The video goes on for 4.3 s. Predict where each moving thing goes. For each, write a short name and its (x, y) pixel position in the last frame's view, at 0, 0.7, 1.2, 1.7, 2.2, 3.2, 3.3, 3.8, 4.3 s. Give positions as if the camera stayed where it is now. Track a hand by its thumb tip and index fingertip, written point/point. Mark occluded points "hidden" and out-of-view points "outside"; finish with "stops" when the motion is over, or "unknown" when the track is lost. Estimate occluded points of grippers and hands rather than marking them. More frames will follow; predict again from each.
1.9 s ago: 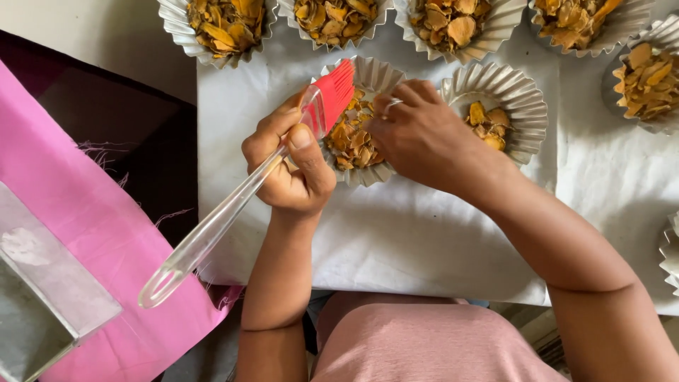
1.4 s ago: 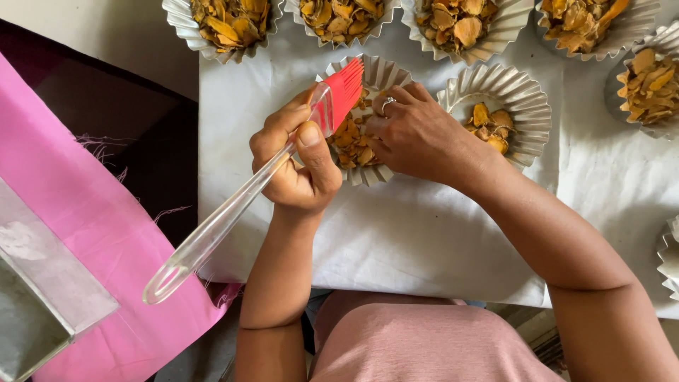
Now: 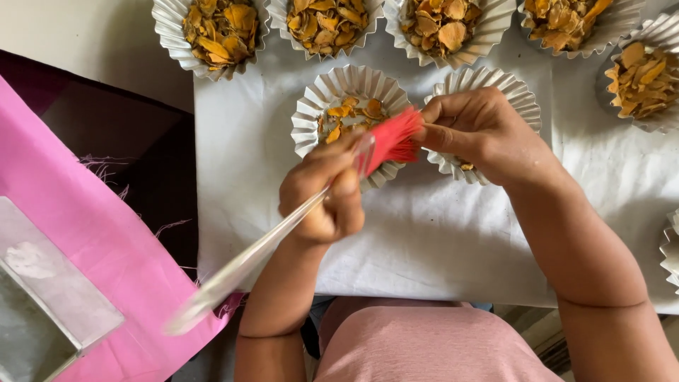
red silicone brush with clear handle: (297, 218) (245, 205) (245, 205) (299, 200) (221, 106) (309, 107) (308, 105) (273, 76) outside
dried turmeric slice: (418, 135) (487, 123) hidden hidden hidden hidden hidden hidden hidden
dried turmeric slice: hidden hidden hidden (407, 113) (486, 150) hidden hidden hidden hidden
left hand: (354, 172)/(354, 156) (295, 150)/(286, 137) (295, 151)/(287, 135) (341, 155)/(335, 137) (246, 98)/(272, 92) (338, 105)/(340, 124) (335, 104)/(344, 113) (330, 89)/(329, 111) (389, 47)/(372, 66)
right hand: (411, 132)/(407, 135) (457, 118)/(453, 112) (395, 141)/(402, 152) (415, 124)/(420, 128) (486, 140)/(499, 130) (521, 183)/(526, 165) (517, 187)/(521, 153) (407, 166)/(417, 154) (411, 160)/(420, 160)

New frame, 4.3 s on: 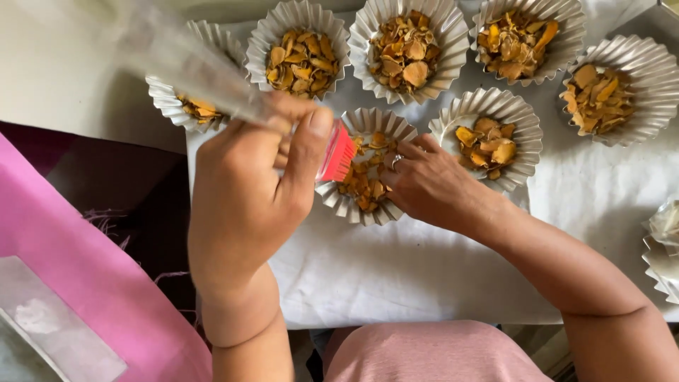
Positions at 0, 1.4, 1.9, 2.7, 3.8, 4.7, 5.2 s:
red silicone brush with clear handle: (233, 90) (304, 234) (284, 218) (287, 248) (288, 233) (274, 236) (297, 247)
dried turmeric slice: hidden (408, 164) (496, 144) hidden hidden hidden hidden
dried turmeric slice: hidden hidden hidden (407, 163) (496, 143) hidden hidden
dried turmeric slice: hidden hidden hidden hidden hidden (399, 161) (422, 135)
left hand: (323, 121)/(320, 129) (368, 188)/(362, 164) (352, 147)/(347, 129) (359, 203)/(356, 169) (351, 158)/(344, 138) (331, 181)/(322, 148) (354, 183)/(345, 153)
right hand: (390, 190)/(399, 189) (414, 182)/(397, 162) (461, 157)/(469, 126) (416, 167)/(406, 167) (466, 141)/(472, 125) (408, 172)/(391, 158) (441, 132)/(415, 142)

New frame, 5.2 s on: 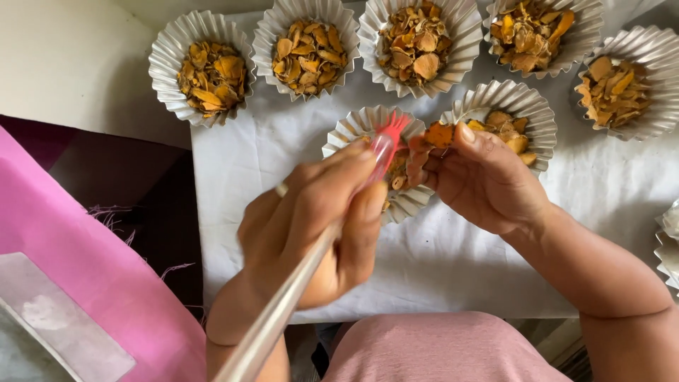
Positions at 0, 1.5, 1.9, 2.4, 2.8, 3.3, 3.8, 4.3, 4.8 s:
red silicone brush with clear handle: (316, 257) (259, 99) (264, 116) (264, 126) (264, 131) (279, 147) (309, 145) (267, 144) (272, 147)
left hand: (376, 188)/(366, 157) (321, 97)/(334, 70) (291, 106)/(306, 84) (288, 115)/(308, 95) (288, 122)/(311, 101) (316, 136)/(332, 115) (336, 139)/(348, 124) (306, 131)/(318, 113) (317, 134)/(328, 115)
right hand: (460, 132)/(431, 141) (365, 160)/(362, 147) (361, 169)/(356, 140) (377, 140)/(387, 136) (405, 136)/(398, 133) (412, 134)/(409, 131) (419, 131)/(409, 124) (478, 138)/(509, 142) (385, 166)/(374, 147)

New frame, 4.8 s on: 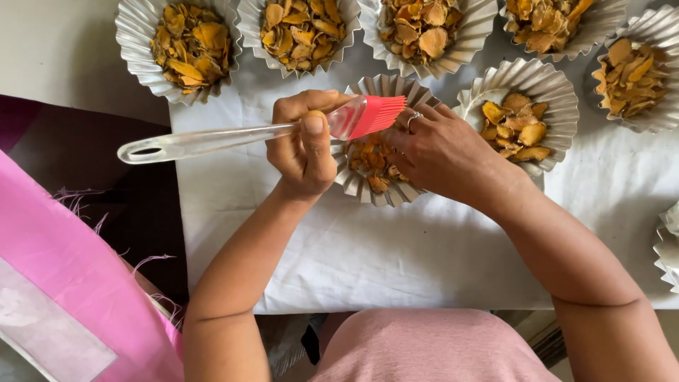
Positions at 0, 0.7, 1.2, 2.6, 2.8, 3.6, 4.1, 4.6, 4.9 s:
red silicone brush with clear handle: (265, 133) (271, 124) (267, 110) (277, 131) (277, 133) (266, 149) (277, 122) (272, 126) (273, 127)
dried turmeric slice: hidden (427, 131) (511, 118) hidden hidden hidden hidden hidden hidden
left hand: (317, 120)/(329, 98) (318, 109)/(334, 108) (313, 96)/(328, 93) (321, 113)/(340, 107) (324, 114)/(342, 106) (311, 130)/(325, 110) (323, 110)/(337, 96) stops
right hand: (386, 154)/(375, 133) (452, 125)/(435, 133) (524, 120)/(522, 108) (403, 152)/(416, 157) (397, 158)/(407, 154) (434, 131)/(427, 126) (502, 139)/(527, 141) (390, 174)/(395, 155) (396, 170)/(403, 155)

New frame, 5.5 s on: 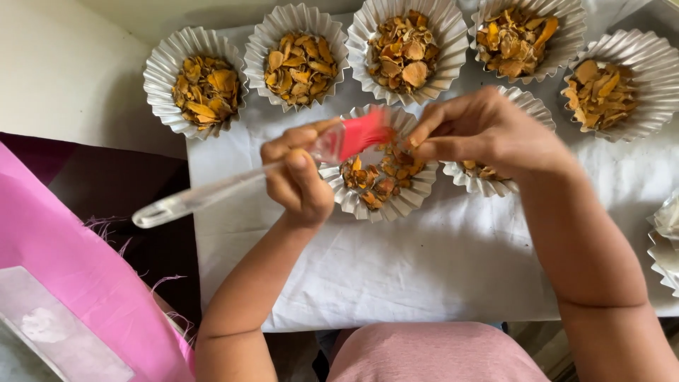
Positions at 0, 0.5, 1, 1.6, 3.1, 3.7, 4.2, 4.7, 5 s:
red silicone brush with clear handle: (265, 172) (257, 152) (256, 163) (274, 147) (289, 163) (259, 164) (261, 162) (267, 181) (266, 169)
left hand: (300, 154)/(311, 147) (288, 137)/(304, 126) (292, 147)/(313, 140) (311, 135)/(327, 132) (334, 151)/(345, 155) (294, 150)/(297, 126) (292, 146)/(301, 123) (304, 171)/(317, 141) (303, 150)/(310, 125)
right hand: (420, 155)/(411, 147) (425, 156)/(423, 135) (394, 157)/(398, 152) (408, 162)/(407, 148) (417, 137)/(418, 141) (413, 139)/(418, 122) (383, 153)/(394, 149) (400, 144)/(397, 144) (431, 142)/(428, 135)

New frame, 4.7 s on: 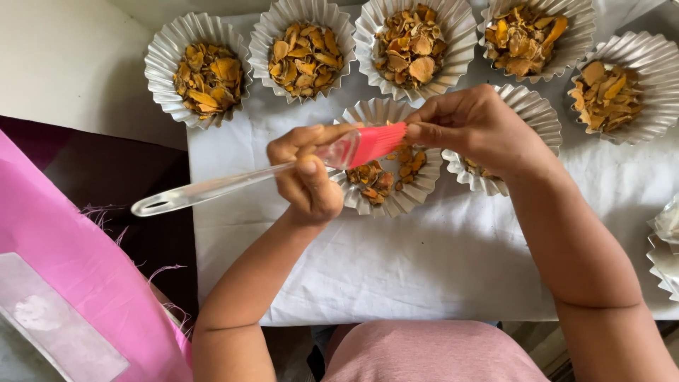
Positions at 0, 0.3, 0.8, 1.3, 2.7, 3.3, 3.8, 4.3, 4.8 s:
red silicone brush with clear handle: (272, 171) (270, 159) (272, 152) (272, 157) (288, 153) (295, 194) (303, 179) (292, 166) (289, 167)
left hand: (309, 162)/(323, 132) (309, 141)/(315, 116) (309, 139)/(319, 117) (309, 144)/(321, 119) (334, 141)/(348, 134) (340, 182)/(354, 172) (343, 158)/(352, 144) (334, 149)/(338, 135) (330, 152)/(341, 143)
right hand: (406, 138)/(402, 139) (437, 137)/(434, 130) (412, 141)/(417, 141) (396, 147)/(391, 137) (416, 176)/(420, 166) (416, 155)/(409, 159) (438, 156)/(429, 142) (403, 168)/(420, 170) (386, 174)/(401, 175)

